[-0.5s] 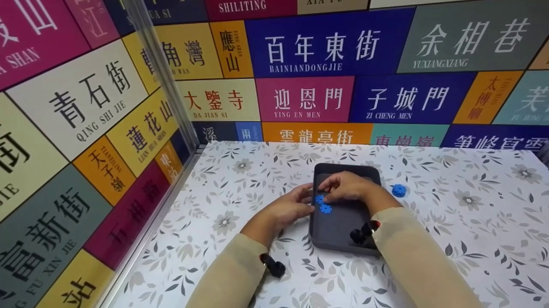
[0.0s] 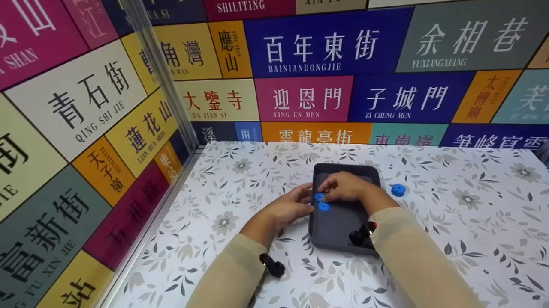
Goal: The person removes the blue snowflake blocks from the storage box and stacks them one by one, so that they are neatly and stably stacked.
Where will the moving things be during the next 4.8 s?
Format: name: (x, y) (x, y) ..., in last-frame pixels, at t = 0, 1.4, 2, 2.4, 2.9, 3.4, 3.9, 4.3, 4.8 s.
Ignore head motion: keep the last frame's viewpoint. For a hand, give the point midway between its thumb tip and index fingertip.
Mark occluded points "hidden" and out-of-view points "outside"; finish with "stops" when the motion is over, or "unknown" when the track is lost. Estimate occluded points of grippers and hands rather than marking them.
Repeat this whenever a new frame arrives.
blue snowflake block: (319, 197) (328, 170) (357, 173) (382, 174) (402, 183) (400, 187) stops
right hand: (327, 192) (335, 162) (366, 165) (390, 166) (409, 176) (407, 179) (408, 179) (410, 178) (393, 170)

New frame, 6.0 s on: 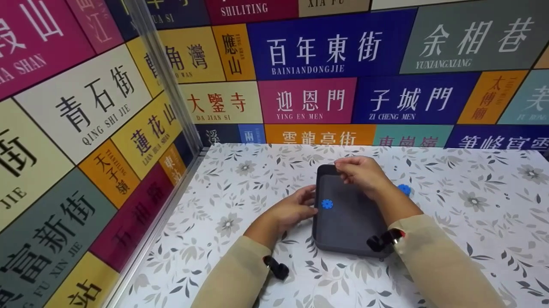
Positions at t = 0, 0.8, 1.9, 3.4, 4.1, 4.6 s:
blue snowflake block: (328, 204) (328, 204) (324, 201) (323, 186) (360, 178) (403, 177)
right hand: (340, 161) (330, 174) (330, 196) (329, 177) (369, 169) (408, 170)

